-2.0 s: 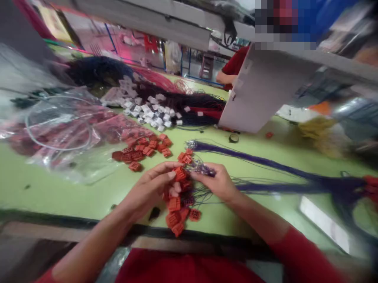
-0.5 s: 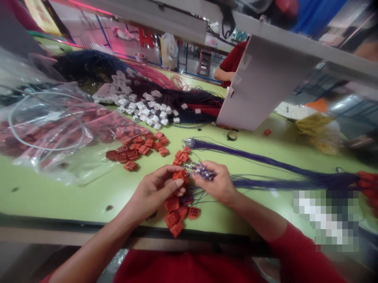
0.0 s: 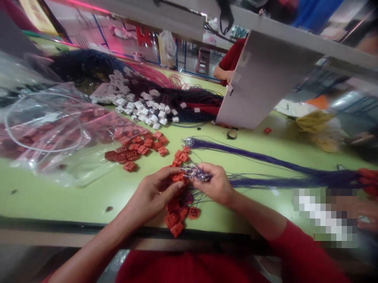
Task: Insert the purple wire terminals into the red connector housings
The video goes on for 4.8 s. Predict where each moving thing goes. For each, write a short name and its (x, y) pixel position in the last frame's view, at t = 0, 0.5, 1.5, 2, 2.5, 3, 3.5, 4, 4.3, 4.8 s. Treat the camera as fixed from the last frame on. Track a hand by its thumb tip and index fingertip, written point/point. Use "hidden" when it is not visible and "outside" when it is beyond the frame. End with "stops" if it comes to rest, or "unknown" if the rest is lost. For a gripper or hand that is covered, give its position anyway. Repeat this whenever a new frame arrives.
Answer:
purple wire bundle with metal terminals: (201, 175) (204, 171) (200, 178) (200, 164) (198, 162) (197, 164) (203, 169) (201, 173) (197, 176) (197, 164)
red connector housing: (162, 151) (162, 151) (162, 151) (162, 151) (161, 151) (160, 152) (177, 173) (180, 180) (181, 181) (183, 182)
left hand: (186, 183)/(184, 173) (183, 178)/(182, 169) (187, 185)/(187, 174) (180, 177)/(181, 171) (162, 152)/(165, 154) (164, 156)/(164, 152) (174, 178)/(179, 168) (179, 183)/(187, 174) (183, 184)/(190, 180) (130, 172)/(136, 164)
right hand: (193, 183)/(194, 180) (196, 180)/(198, 179) (192, 185)/(193, 184) (190, 172)/(191, 172) (189, 168)/(191, 167) (189, 171)/(193, 173) (193, 176)/(198, 176) (192, 182)/(195, 181) (189, 183)/(192, 182) (189, 171)/(191, 174)

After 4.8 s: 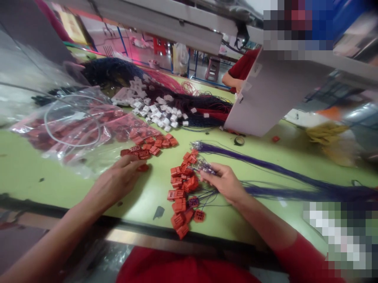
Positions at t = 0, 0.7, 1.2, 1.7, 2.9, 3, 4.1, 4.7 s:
purple wire bundle with metal terminals: (206, 167) (208, 170) (209, 171) (212, 175) (208, 168) (209, 168) (212, 179) (214, 169)
red connector housing: (142, 167) (182, 178) (186, 178) (186, 179) (201, 188) (201, 188) (201, 188) hidden
red connector housing: (155, 150) (155, 150) (155, 150) (155, 150) (160, 157) (161, 157) (187, 175) hidden
left hand: (142, 171)/(147, 164) (185, 184)/(187, 169) (190, 185)/(187, 174) (187, 187)/(188, 177) (162, 162)/(163, 160) (163, 162)/(164, 160) (186, 181)/(191, 171) (202, 182)/(206, 171)
right hand: (198, 173)/(200, 177) (197, 175)/(198, 174) (197, 177)/(202, 178) (200, 180)/(205, 182) (199, 172)/(200, 175) (199, 172)/(200, 175) (199, 183)/(202, 186) (205, 167)/(197, 160)

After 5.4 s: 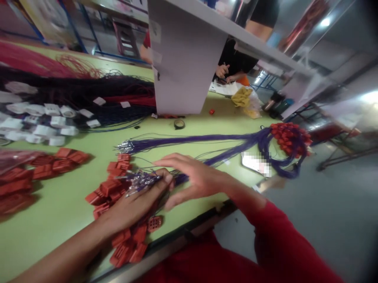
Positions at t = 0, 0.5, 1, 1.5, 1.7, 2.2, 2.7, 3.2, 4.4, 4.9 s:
purple wire bundle with metal terminals: (146, 178) (145, 185) (144, 186) (145, 184) (145, 185) (146, 183) (145, 184) (145, 172) (134, 175) (137, 178)
smartphone with lit screen: (256, 164) (255, 164) (255, 163) (258, 132) (223, 102) (201, 106) (197, 106) stops
right hand: (166, 203)/(155, 167) (256, 174)/(254, 152) (253, 169)/(250, 152) (254, 138)/(263, 120) (216, 101)/(232, 89) (195, 105)/(207, 98) (191, 105)/(206, 100) (154, 144)/(152, 142) (126, 182)/(132, 190) (132, 189)/(141, 187)

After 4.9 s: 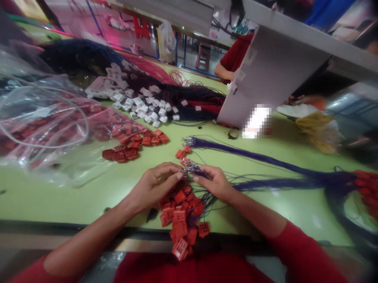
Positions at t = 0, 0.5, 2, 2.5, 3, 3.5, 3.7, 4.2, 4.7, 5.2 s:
purple wire bundle with metal terminals: (195, 170) (197, 169) (204, 172) (203, 175) (203, 177) (206, 176) (204, 177) (203, 171) (198, 168) (195, 166)
red connector housing: hidden hidden (174, 176) (177, 181) (181, 188) (181, 185) (183, 186) (179, 184) (177, 182) hidden
red connector housing: hidden hidden (145, 155) (145, 155) (145, 155) (145, 155) (145, 155) (145, 155) (153, 159) (158, 160)
left hand: (180, 170)/(181, 172) (159, 154)/(164, 149) (168, 178)/(173, 169) (174, 184)/(182, 175) (181, 188)/(188, 182) (181, 185)/(186, 180) (184, 187)/(187, 179) (177, 184)/(180, 177) (153, 164)/(154, 159) (161, 163)/(159, 164)
right hand: (191, 178)/(195, 179) (191, 177)/(194, 178) (194, 180)/(200, 182) (194, 183)/(200, 187) (195, 186)/(201, 188) (197, 184)/(204, 186) (197, 184)/(202, 187) (196, 178)/(197, 179) (195, 173)/(197, 180) (193, 174)/(198, 176)

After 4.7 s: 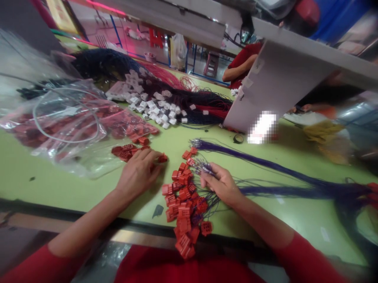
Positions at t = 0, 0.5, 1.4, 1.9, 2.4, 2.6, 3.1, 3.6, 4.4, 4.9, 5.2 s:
purple wire bundle with metal terminals: (204, 168) (201, 167) (211, 170) (210, 174) (206, 178) (207, 170) (208, 169) (210, 172) (213, 177) (208, 184) (207, 181)
red connector housing: (162, 158) (166, 160) (186, 178) (186, 179) (192, 183) (188, 188) (185, 190) hidden hidden hidden hidden
red connector housing: (151, 166) (151, 166) (151, 166) (151, 166) (151, 166) (151, 166) (154, 167) (185, 175) (189, 179) stops
left hand: (162, 162)/(162, 158) (169, 162)/(166, 163) (188, 184)/(189, 172) (188, 185)/(191, 174) (193, 187)/(197, 177) (187, 187)/(189, 175) (156, 169)/(160, 166) (185, 176)/(187, 169) (188, 183)/(192, 173) (193, 184)/(195, 177) (194, 184)/(196, 179)
right hand: (201, 173)/(202, 181) (199, 174)/(203, 177) (202, 178)/(206, 180) (203, 182)/(206, 183) (199, 184)/(203, 186) (201, 177)/(202, 177) (199, 175)/(202, 181) (199, 177)/(201, 182) (202, 183)/(208, 188) (201, 185)/(205, 190) (202, 186)/(205, 187)

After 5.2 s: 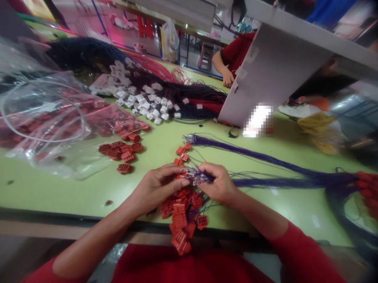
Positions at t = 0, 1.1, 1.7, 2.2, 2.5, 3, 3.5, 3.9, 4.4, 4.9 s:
purple wire bundle with metal terminals: (201, 177) (200, 168) (199, 165) (202, 165) (202, 164) (205, 168) (203, 169) (204, 169) (206, 168) (207, 162)
red connector housing: hidden hidden (168, 147) (167, 149) (169, 150) (176, 166) (178, 168) (180, 170) (181, 174) (182, 180)
left hand: (188, 181)/(190, 175) (140, 123)/(136, 121) (145, 181)/(139, 148) (172, 155)/(169, 146) (174, 151)/(170, 149) (177, 173)/(178, 160) (181, 172)/(181, 163) (183, 177)/(184, 164) (183, 178)/(190, 167) (175, 179)/(179, 165)
right hand: (196, 182)/(199, 183) (193, 172)/(197, 182) (192, 170)/(196, 173) (193, 168)/(200, 172) (193, 169)/(195, 171) (193, 173)/(198, 176) (193, 176)/(200, 179) (194, 175)/(199, 178) (195, 174)/(200, 177) (196, 167)/(196, 168)

